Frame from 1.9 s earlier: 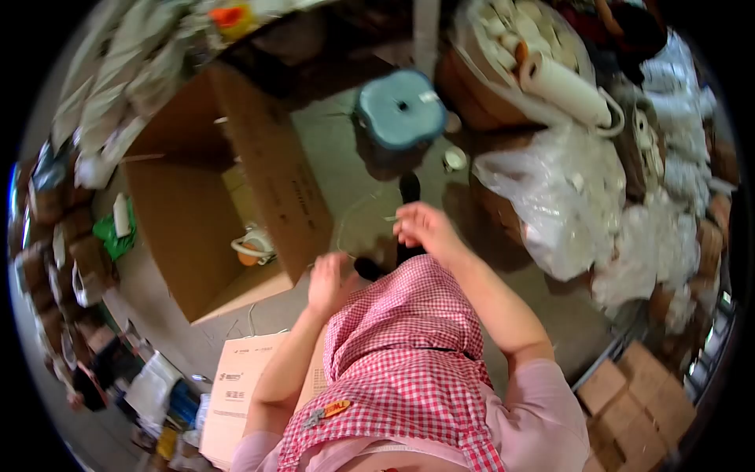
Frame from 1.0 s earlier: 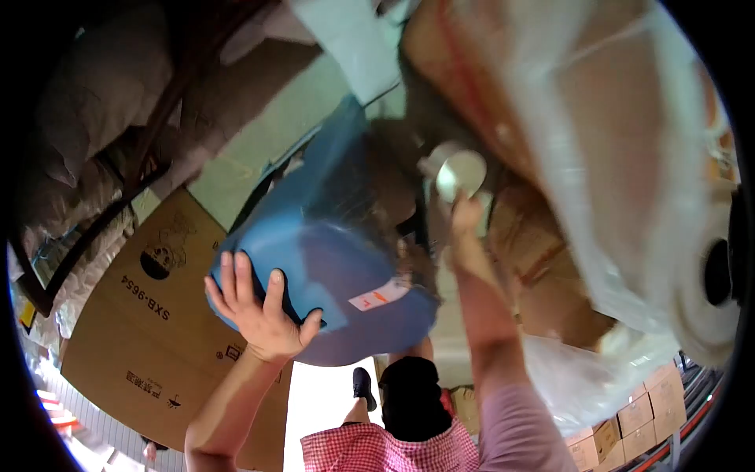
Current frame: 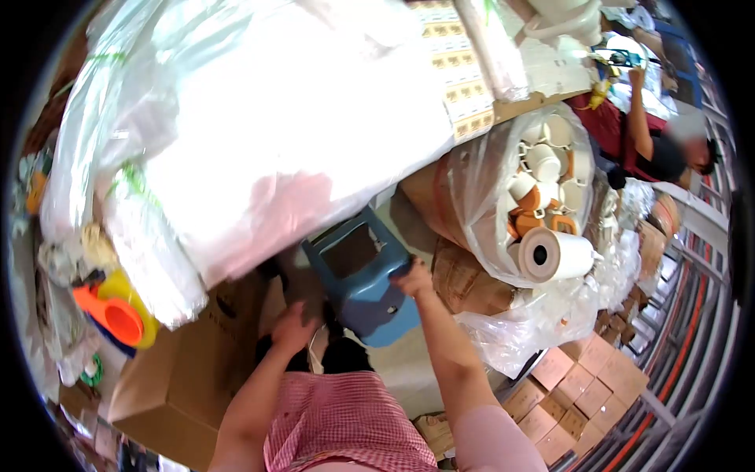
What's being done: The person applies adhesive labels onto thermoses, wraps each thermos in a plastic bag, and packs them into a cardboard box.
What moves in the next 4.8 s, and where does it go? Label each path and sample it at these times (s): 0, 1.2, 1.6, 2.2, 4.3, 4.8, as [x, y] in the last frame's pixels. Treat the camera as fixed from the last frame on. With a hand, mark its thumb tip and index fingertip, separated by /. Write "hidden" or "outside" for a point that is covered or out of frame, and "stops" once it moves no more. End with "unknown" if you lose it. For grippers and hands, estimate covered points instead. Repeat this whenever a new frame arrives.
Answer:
large open cardboard box: [183, 378] [183, 378] [183, 378] hidden [271, 462] [271, 462]
left hand: [315, 321]/[302, 301] [324, 415]/[298, 410] unknown
right hand: [392, 283]/[417, 254] [438, 292]/[429, 263] unknown

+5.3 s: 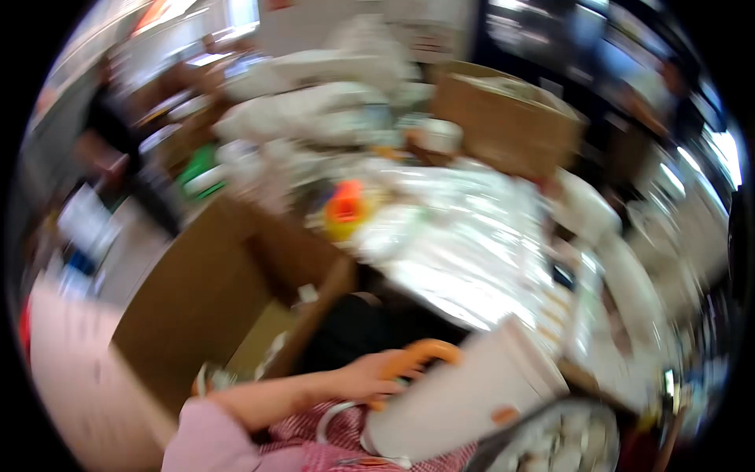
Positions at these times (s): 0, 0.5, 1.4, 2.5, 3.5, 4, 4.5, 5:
strip of barcode labels: [552, 319] [552, 319] [552, 319] [563, 325] [567, 378] [567, 378] [567, 378] [579, 332]
white cup lid with orange top: hidden outside [358, 433] hidden [366, 414] stops

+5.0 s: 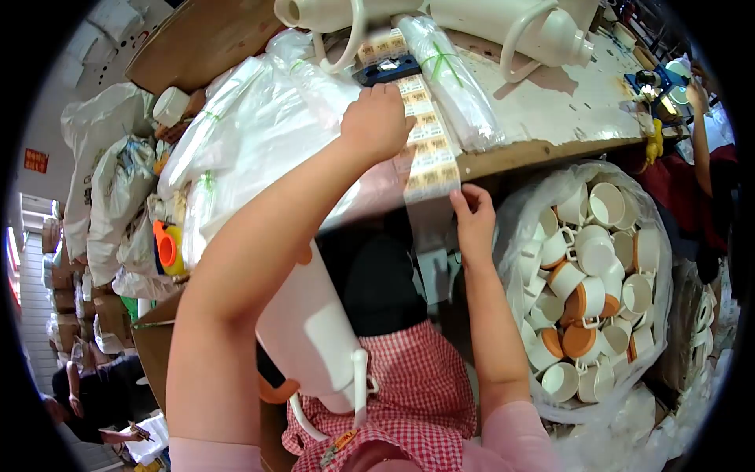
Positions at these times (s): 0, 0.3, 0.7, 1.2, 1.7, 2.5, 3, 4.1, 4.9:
strip of barcode labels: [427, 142] [421, 124] [422, 147] [410, 144] [417, 175] [420, 162] [427, 160] [415, 133] [421, 153]
left hand: [408, 122]/[391, 103] [386, 79]/[385, 67] [381, 58]/[380, 50] [397, 225]/[398, 206] [275, 335]/[259, 320] [305, 346]/[296, 330] [438, 265]/[433, 238] [434, 255]/[424, 248] [417, 360]/[419, 355]
right hand: [456, 195]/[464, 190] [446, 205]/[448, 212] [451, 279]/[457, 278] [441, 265]/[443, 253] [436, 261]/[442, 240] [447, 256]/[450, 236] [440, 250]/[446, 233] [432, 255]/[453, 221] [444, 365]/[471, 331]

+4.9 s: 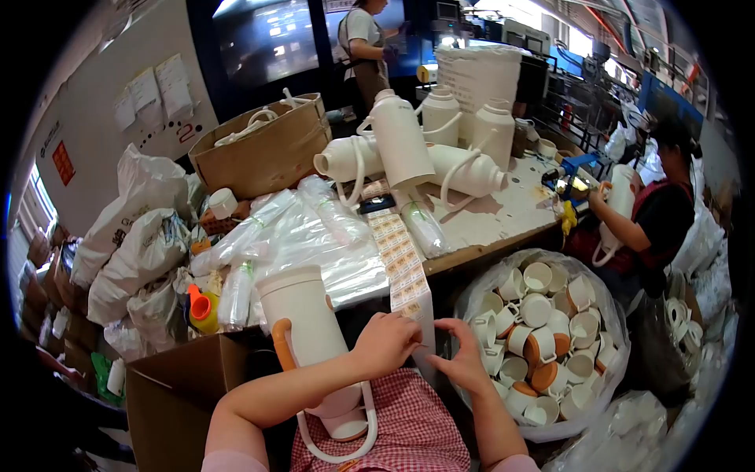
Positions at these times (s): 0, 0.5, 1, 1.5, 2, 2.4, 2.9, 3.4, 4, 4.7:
white thermos with orange handle: [311, 345] [311, 345] [327, 340] [328, 345] [328, 334] [327, 333] [301, 341] [348, 343] [368, 373] [365, 347]
single barcode label: hidden [441, 351] [364, 326] [282, 300] [284, 296] [285, 295] [273, 305] [311, 315] [347, 348] [325, 330]
left hand: [414, 346]/[415, 340] [323, 359]/[298, 329] [328, 370]/[312, 356] [332, 367]/[311, 353] [339, 365]/[318, 349] [342, 365]/[322, 352] [328, 363]/[305, 346] [322, 394]/[315, 361] [284, 273]/[276, 262] [291, 337]/[284, 318]
right hand: [431, 355]/[441, 323] [442, 352]/[444, 350] [402, 315]/[406, 313] [307, 294]/[312, 293] [309, 293]/[314, 293] [312, 291]/[316, 290] [302, 286]/[311, 289] [411, 258]/[403, 262] [401, 293]/[395, 283] [324, 292]/[320, 271]

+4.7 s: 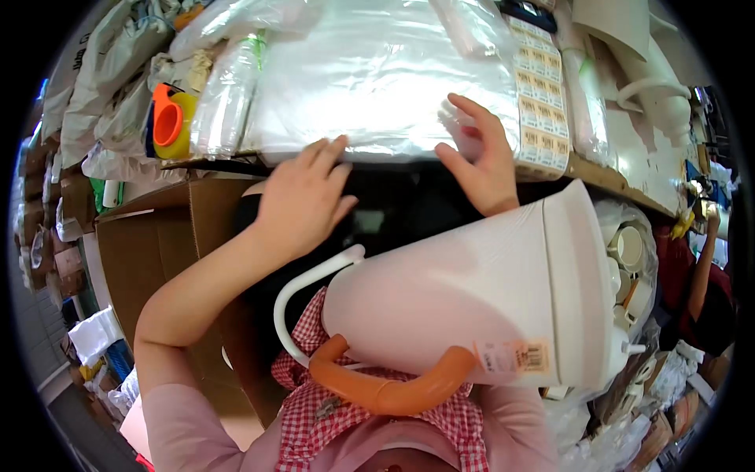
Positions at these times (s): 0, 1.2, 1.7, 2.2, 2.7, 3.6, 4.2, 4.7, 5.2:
white thermos with orange handle: [466, 301] [466, 301] [466, 301] [466, 301] [466, 301] [466, 301] [466, 301] [391, 205] [174, 324]
single barcode label: [512, 356] [512, 356] [512, 356] [512, 356] [512, 356] [512, 356] [512, 356] [389, 129] hidden
clear plastic bag: [383, 94] [414, 65] [408, 63] [424, 65] [468, 50] [440, 85] [554, 161] [357, 204] [154, 356]
left hand: [350, 192]/[347, 155] [403, 147]/[409, 169] [442, 173]/[439, 174] [400, 166]/[384, 137] [415, 133]/[419, 123] [290, 98]/[306, 81] [405, 125]/[408, 123] [305, 381]/[302, 375] [224, 391]/[216, 375]
right hand: [446, 148]/[454, 103] [473, 201]/[465, 184] [483, 171]/[475, 162] [486, 152]/[478, 147] [500, 156]/[488, 154] [556, 138]/[533, 139] [627, 222]/[612, 238] [389, 326]/[394, 294] [205, 353]/[201, 320]

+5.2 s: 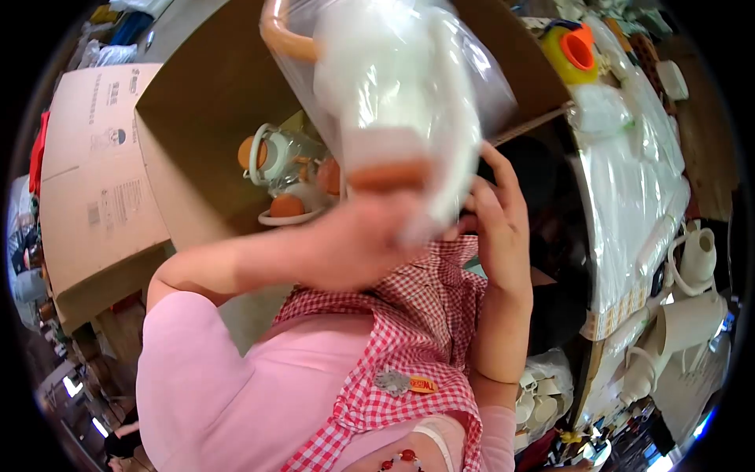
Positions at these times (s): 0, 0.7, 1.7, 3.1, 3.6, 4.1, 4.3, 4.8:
white thermos with orange handle: [389, 83] [258, 126] hidden hidden hidden hidden hidden hidden
white thermos with orange handle: hidden hidden [491, 454] [434, 390] [600, 405] [634, 329] [606, 304] [589, 258]
clear plastic bag: [401, 77] [259, 125] hidden hidden hidden hidden hidden hidden
white cup lid with orange top: hidden hidden hidden hidden hidden hidden [487, 454] [519, 409]
left hand: [410, 226]/[428, 204] [250, 112]/[244, 114] [639, 303]/[644, 300] [461, 389]/[467, 392] [604, 393]/[613, 391] [623, 313]/[630, 301] [608, 271]/[611, 255] [571, 215]/[573, 218]
right hand: [486, 192]/[482, 155] [526, 325]/[528, 313] outside [484, 437]/[489, 441] [508, 457]/[516, 449] [510, 370]/[545, 371] [509, 393]/[521, 399] [515, 411]/[522, 422]

